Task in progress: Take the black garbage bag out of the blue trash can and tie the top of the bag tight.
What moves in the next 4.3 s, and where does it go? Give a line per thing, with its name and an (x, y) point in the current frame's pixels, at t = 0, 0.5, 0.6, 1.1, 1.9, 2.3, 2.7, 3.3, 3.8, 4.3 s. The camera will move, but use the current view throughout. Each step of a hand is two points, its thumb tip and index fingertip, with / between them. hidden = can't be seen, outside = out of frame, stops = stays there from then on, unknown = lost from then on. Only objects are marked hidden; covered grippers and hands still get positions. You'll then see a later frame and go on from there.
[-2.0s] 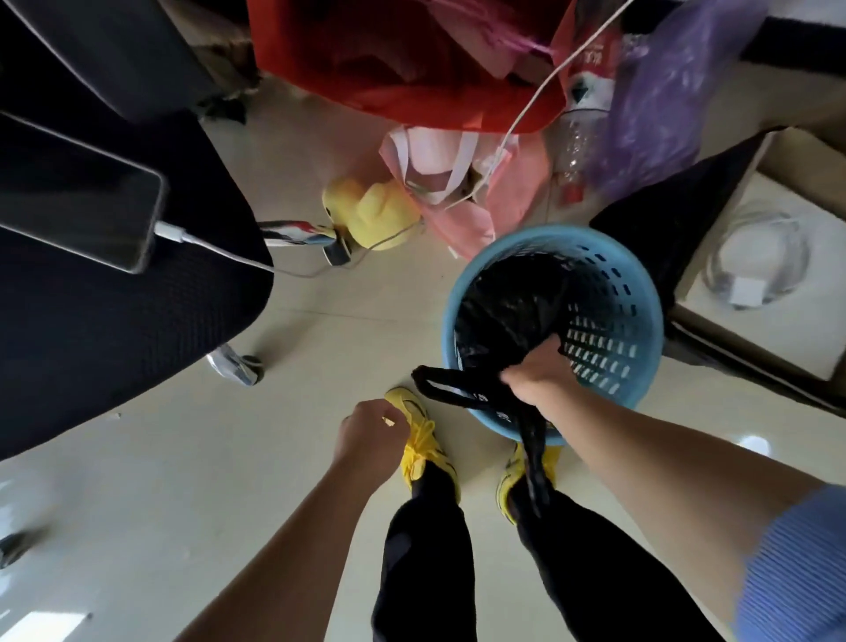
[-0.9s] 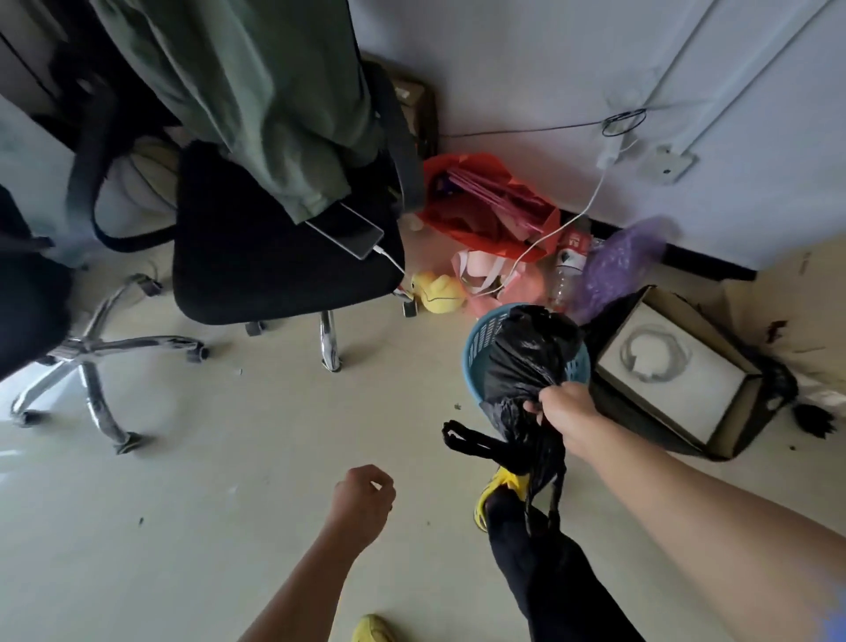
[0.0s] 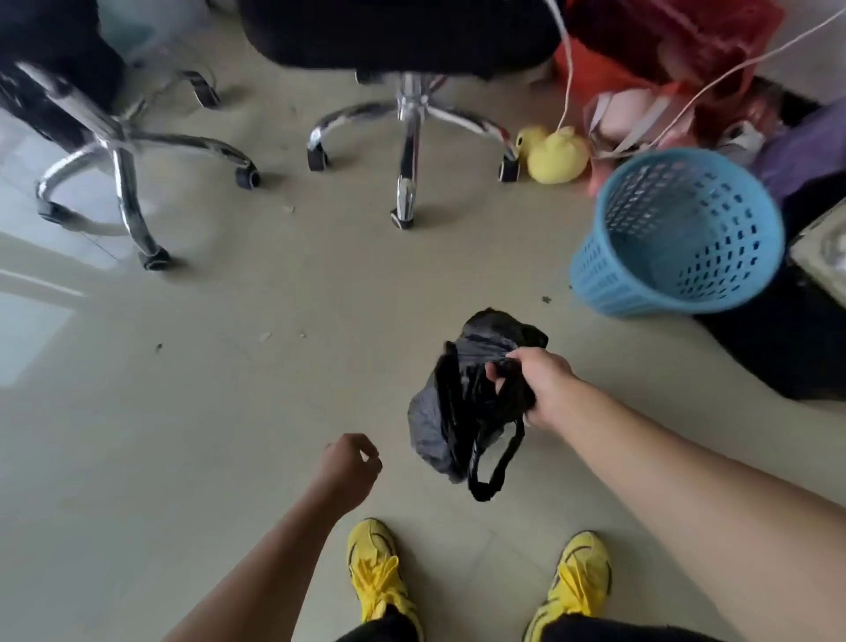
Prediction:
black garbage bag: (472, 393) (473, 380) (475, 378) (482, 366) (462, 373) (461, 365) (476, 379) stops
left hand: (373, 461)/(381, 463) (463, 414)/(438, 362) (456, 382)/(450, 352) (464, 342)/(452, 325) (404, 301)/(429, 320) (405, 306)/(414, 319) (460, 313)/(464, 336) (472, 356)/(468, 356) (453, 335)/(451, 342) (441, 325)/(441, 330)
right hand: (509, 366)/(500, 360) (514, 321)/(496, 321) (517, 311)/(500, 312) (536, 312)/(571, 276) (471, 319)/(472, 313) (521, 290)/(513, 293) (499, 321)/(505, 329) (502, 295)/(500, 300) (480, 334)/(490, 327) (480, 314)/(500, 319)

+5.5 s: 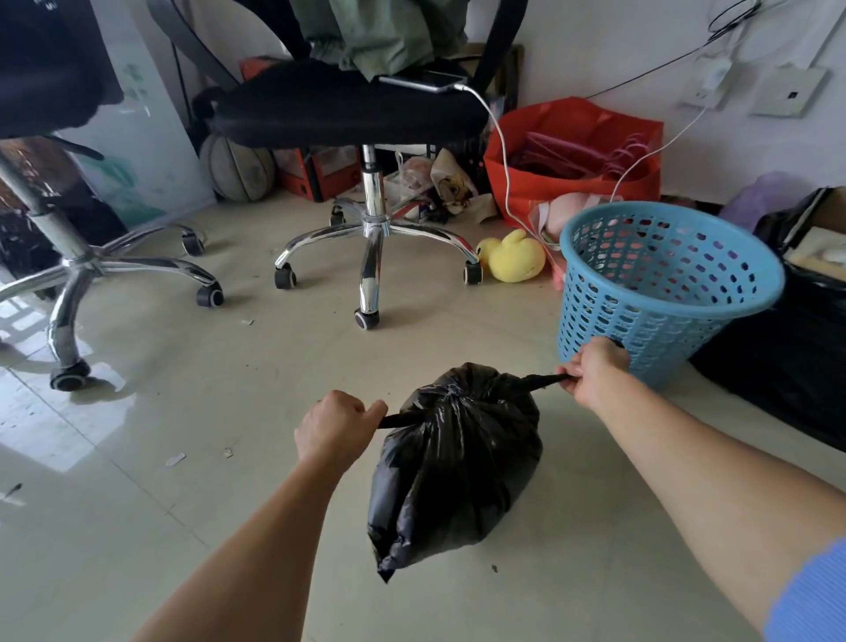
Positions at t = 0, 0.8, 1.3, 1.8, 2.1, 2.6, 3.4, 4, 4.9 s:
black garbage bag: (456, 463) (447, 476) (474, 460) (466, 465) (462, 465) (450, 456) (455, 467) (461, 490) (447, 461)
left hand: (379, 403)/(356, 435) (409, 388)/(397, 411) (401, 379)/(398, 381) (425, 318)/(423, 321) (403, 365)/(403, 373) (444, 409)/(441, 395) (461, 409)/(451, 404) (424, 385)/(425, 387) (423, 366)/(440, 352)
right hand: (593, 356)/(582, 352) (485, 350)/(470, 374) (491, 352)/(499, 375) (431, 394)/(474, 424) (432, 395)/(449, 418) (465, 362)/(462, 373) (500, 366)/(498, 361) (513, 351)/(515, 374) (513, 332)/(499, 347)

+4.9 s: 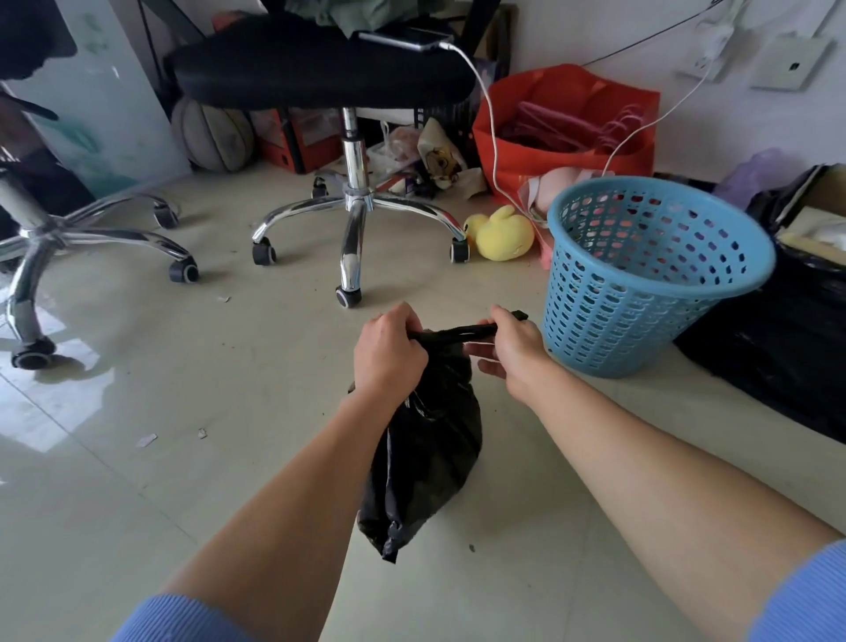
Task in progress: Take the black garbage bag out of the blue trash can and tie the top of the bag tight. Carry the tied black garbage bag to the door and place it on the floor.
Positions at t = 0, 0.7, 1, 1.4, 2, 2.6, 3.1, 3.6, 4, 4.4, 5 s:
left hand: (400, 346)/(418, 332) (410, 361)/(409, 351) (382, 392)/(380, 386) (324, 389)/(327, 389) (324, 510)/(331, 511) unknown
right hand: (495, 312)/(480, 327) (506, 298)/(500, 312) (519, 329)/(512, 331) (415, 327)/(440, 321) (442, 470)/(483, 474) unknown

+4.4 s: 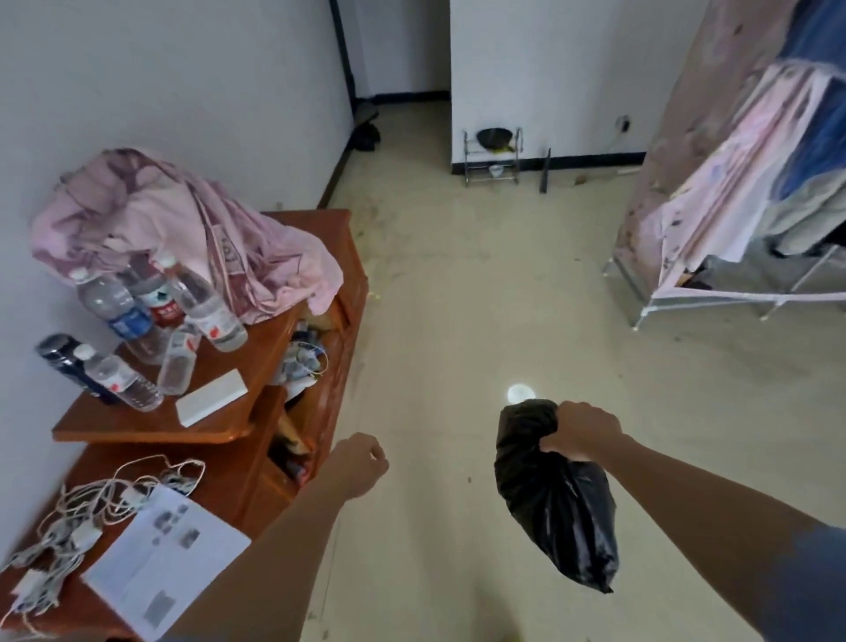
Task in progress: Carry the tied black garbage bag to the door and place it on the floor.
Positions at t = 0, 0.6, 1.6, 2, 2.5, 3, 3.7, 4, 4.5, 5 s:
black garbage bag: (555, 492) (477, 246) (439, 125) (427, 91) (418, 73) (391, 65) (367, 67) (360, 82) (356, 122) (358, 128)
left hand: (386, 462)/(380, 465) (374, 242)/(371, 248) (383, 122)/(380, 125) (383, 84)/(381, 87) (377, 71)/(376, 72) (358, 64)/(358, 63) (346, 67)/(345, 70) (345, 86)/(345, 89) (352, 123)/(353, 125) (355, 123)/(355, 125)
right hand: (540, 444)/(557, 425) (477, 221)/(491, 215) (436, 108)/(445, 108) (426, 79)/(434, 80) (412, 65)/(417, 67) (388, 57)/(394, 59) (366, 65)/(370, 67) (359, 83)/(363, 83) (356, 123)/(360, 123) (366, 125)/(367, 128)

